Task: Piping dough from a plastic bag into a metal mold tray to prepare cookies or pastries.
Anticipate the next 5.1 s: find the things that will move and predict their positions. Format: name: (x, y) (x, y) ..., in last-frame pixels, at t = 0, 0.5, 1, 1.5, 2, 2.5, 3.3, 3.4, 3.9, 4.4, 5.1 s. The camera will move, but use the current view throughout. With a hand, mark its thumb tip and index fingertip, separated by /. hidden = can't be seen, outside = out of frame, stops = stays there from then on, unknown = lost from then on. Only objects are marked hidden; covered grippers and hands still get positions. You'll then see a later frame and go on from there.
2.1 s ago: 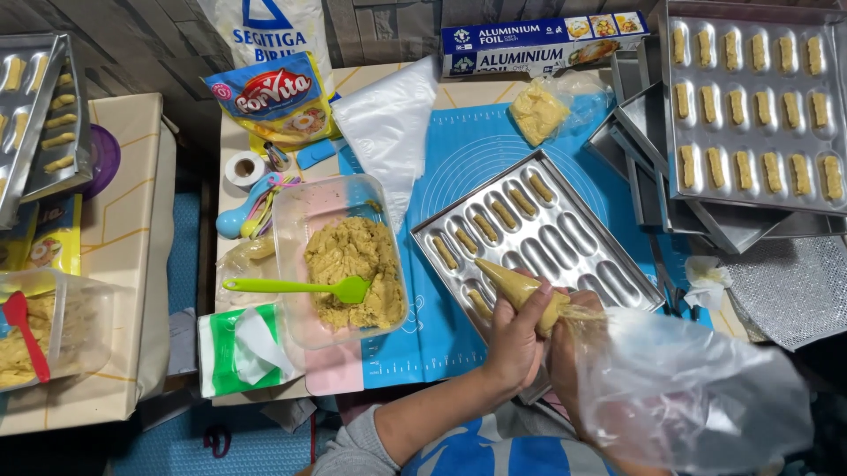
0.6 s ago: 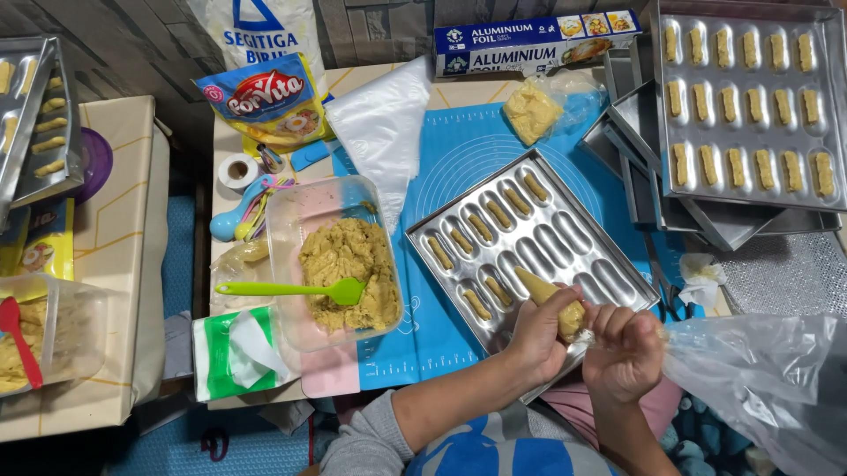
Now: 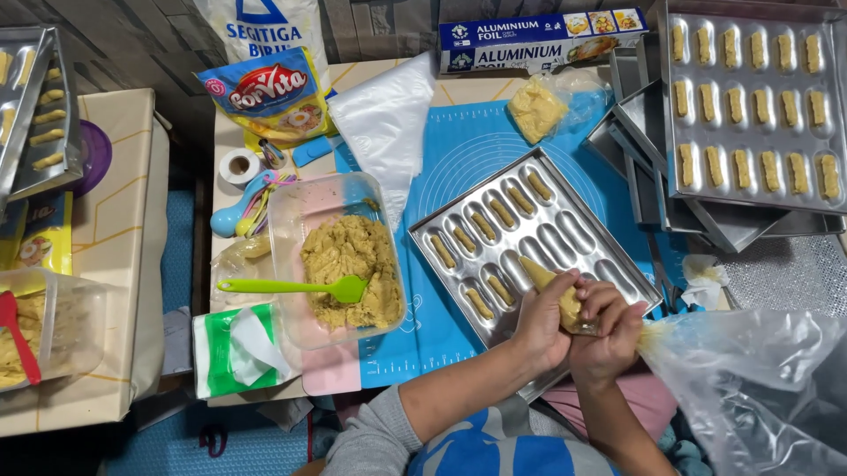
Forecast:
clear piping bag filled with dough: (570, 308) (562, 298) (557, 298) (558, 301) (563, 306) (567, 314) (574, 328) stops
left hand: (577, 268)/(575, 280) (561, 256)/(570, 277) (553, 256)/(557, 278) (551, 262)/(556, 284) (550, 271)/(557, 292) (549, 277)/(560, 297) (567, 288)/(567, 309) (567, 288)/(567, 311) (568, 289)/(567, 311) (503, 354)/(532, 355) (260, 275)/(245, 259)
right hand: (638, 308)/(599, 338) (641, 291)/(605, 326) (627, 289)/(602, 321) (628, 292)/(605, 324) (636, 300)/(612, 332) (642, 307)/(615, 339) (650, 320)/(622, 357) stops

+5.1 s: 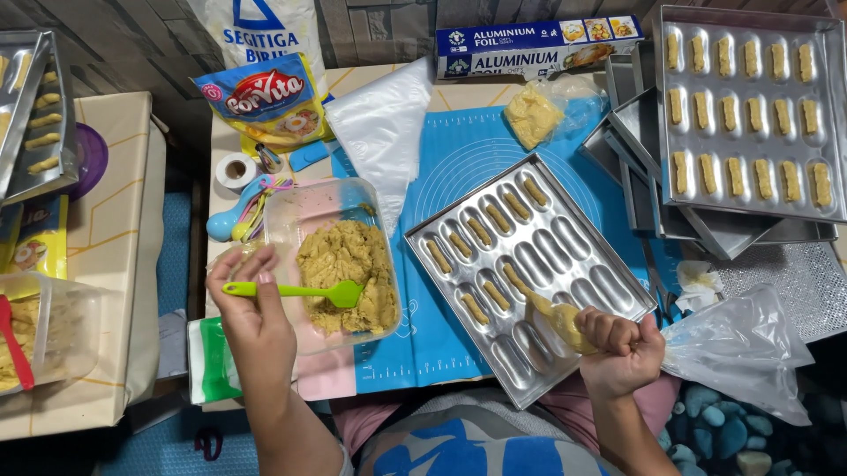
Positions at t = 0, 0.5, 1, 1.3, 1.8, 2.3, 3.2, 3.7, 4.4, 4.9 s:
clear piping bag filled with dough: (570, 327) (568, 326) (572, 327) (572, 328) (581, 330) (577, 325) (576, 315) (579, 318) (588, 297) (584, 285)
green silicone spatula: (295, 291) (365, 311) (515, 286) (520, 282) (519, 293) (330, 310) (282, 294) stops
left hand: (260, 274)/(245, 258) (329, 331)/(338, 315) (519, 285)/(533, 267) (525, 281)/(538, 266) (524, 295)/(538, 276) (302, 317)/(288, 277) (241, 275)/(172, 270) (270, 303)/(227, 292) (592, 255)/(607, 266) (582, 246)/(590, 264)
right hand: (652, 320)/(624, 359) (652, 321)/(623, 358) (652, 321)/(624, 359) (652, 321)/(624, 360) (670, 332)/(636, 366) (666, 327)/(633, 363) (662, 313)/(634, 349) (666, 315)/(637, 351) (669, 292)/(630, 323) (662, 274)/(632, 306)

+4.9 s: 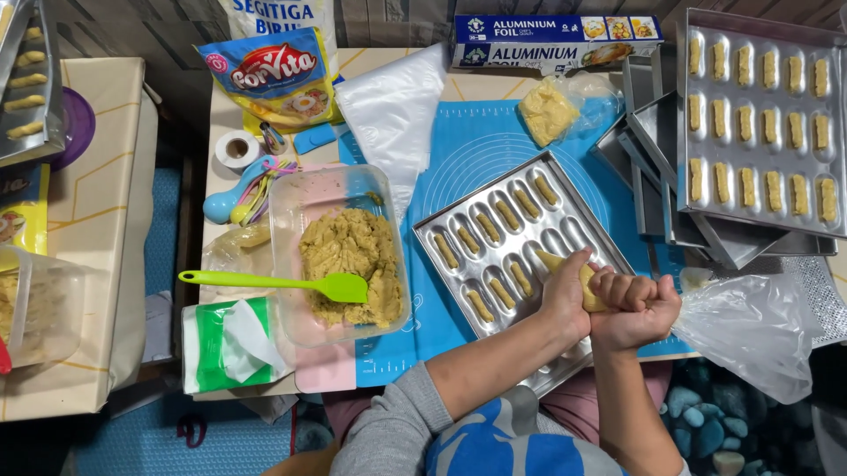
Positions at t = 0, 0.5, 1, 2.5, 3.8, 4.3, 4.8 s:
clear piping bag filled with dough: (590, 290) (587, 289) (590, 293) (601, 316) (598, 317) (596, 317) (591, 319)
green silicone spatula: (278, 282) (278, 282) (278, 282) (278, 282) (283, 280) (279, 297) (541, 264)
left hand: (591, 249)/(597, 268) (586, 250)/(590, 272) (586, 254)/(593, 277) (586, 277)/(597, 295) (221, 289)/(151, 275) (253, 311)/(235, 296) (553, 261)/(562, 245)
right hand: (672, 283)/(639, 313) (665, 282)/(636, 313) (669, 285)/(640, 315) (687, 314)/(653, 343) (681, 310)/(651, 345) (678, 311)/(648, 345) (673, 319)/(642, 349)

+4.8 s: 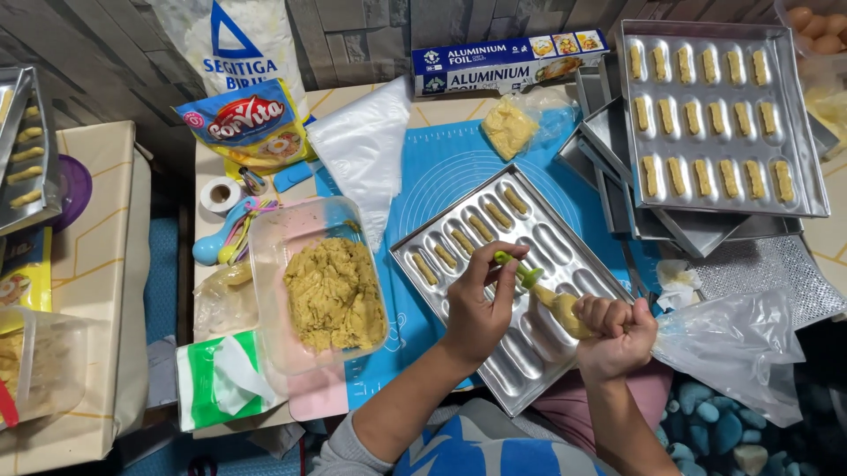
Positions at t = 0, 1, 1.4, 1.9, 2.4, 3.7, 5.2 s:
clear piping bag filled with dough: (569, 315) (574, 315) (584, 316) (585, 308) (587, 302) (477, 260) (593, 284)
green silicone spatula: (516, 267) (521, 271) (527, 268) (512, 273) (495, 237) (365, 279) (247, 267)
left hand: (511, 261)/(517, 245) (521, 267)/(526, 252) (529, 270)/(536, 258) (512, 278)/(518, 262) (498, 237)/(501, 219) (344, 307)/(326, 291) (485, 303)/(483, 282)
right hand: (645, 306)/(621, 339) (656, 313)/(628, 343) (672, 321)/(642, 349) (671, 310)/(641, 337) (666, 289)/(644, 323) (563, 208)/(548, 267) (699, 274)/(665, 314)

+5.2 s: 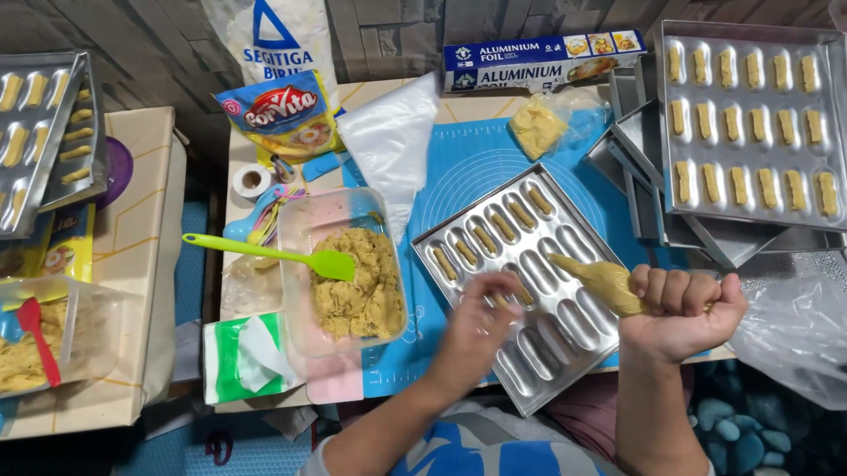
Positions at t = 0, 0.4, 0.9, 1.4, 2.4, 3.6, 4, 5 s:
clear piping bag filled with dough: (615, 287) (593, 302) (581, 292) (578, 291) (584, 300) (595, 312) (589, 309) (583, 310)
green silicone spatula: (274, 253) (274, 253) (274, 253) (274, 253) (274, 253) (274, 253) (274, 253) (377, 281)
left hand: (505, 298)/(504, 278) (588, 256)/(595, 275) (578, 244)/(583, 271) (573, 251)/(575, 278) (572, 268)/(575, 289) (592, 280)/(590, 297) (445, 323)/(480, 344) (353, 287)/(350, 273)
right hand: (728, 282)/(690, 321) (670, 307)/(630, 326) (676, 291)/(629, 319) (668, 284)/(625, 315) (675, 293)/(634, 323) (683, 299)/(643, 334) (679, 298)/(640, 334) (674, 300)/(634, 336)

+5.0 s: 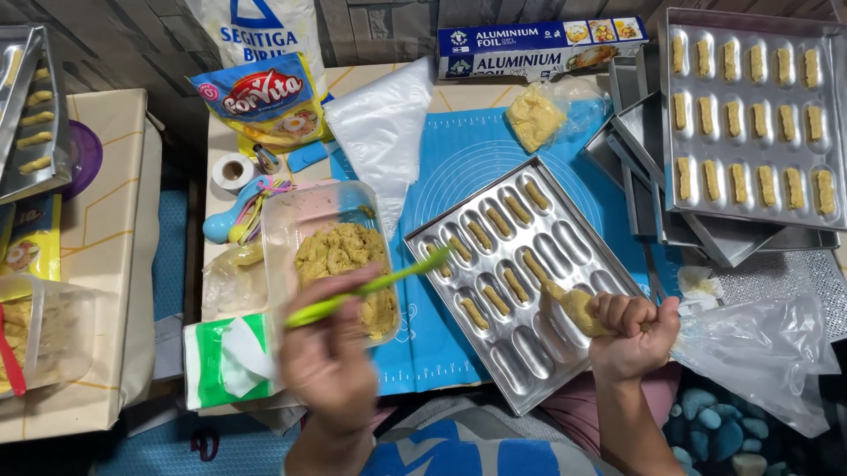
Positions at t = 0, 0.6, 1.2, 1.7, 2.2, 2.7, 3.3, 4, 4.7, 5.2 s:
clear piping bag filled with dough: (584, 312) (583, 314) (591, 314) (589, 285) (573, 277) (600, 296) (605, 298) (590, 296) (594, 301) (619, 301)
green silicone spatula: (372, 286) (541, 262) (526, 260) (502, 248) (510, 252) (508, 262) (515, 283) (538, 286) (541, 291) (374, 306)
left hand: (347, 297)/(343, 281) (543, 258)/(557, 246) (527, 263)/(539, 246) (495, 246)/(502, 230) (507, 249)/(509, 231) (505, 269)/(508, 251) (496, 289)/(514, 302) (525, 281)/(513, 317) (528, 285)/(514, 319) (307, 401)/(360, 366)
right hand: (678, 304)/(635, 340) (679, 308)/(636, 342) (692, 309)/(646, 345) (688, 276)/(644, 311) (662, 258)/(626, 296) (701, 281)/(660, 321) (709, 284)/(667, 323) (689, 278)/(650, 318) (692, 283)/(654, 322) (734, 292)/(688, 330)

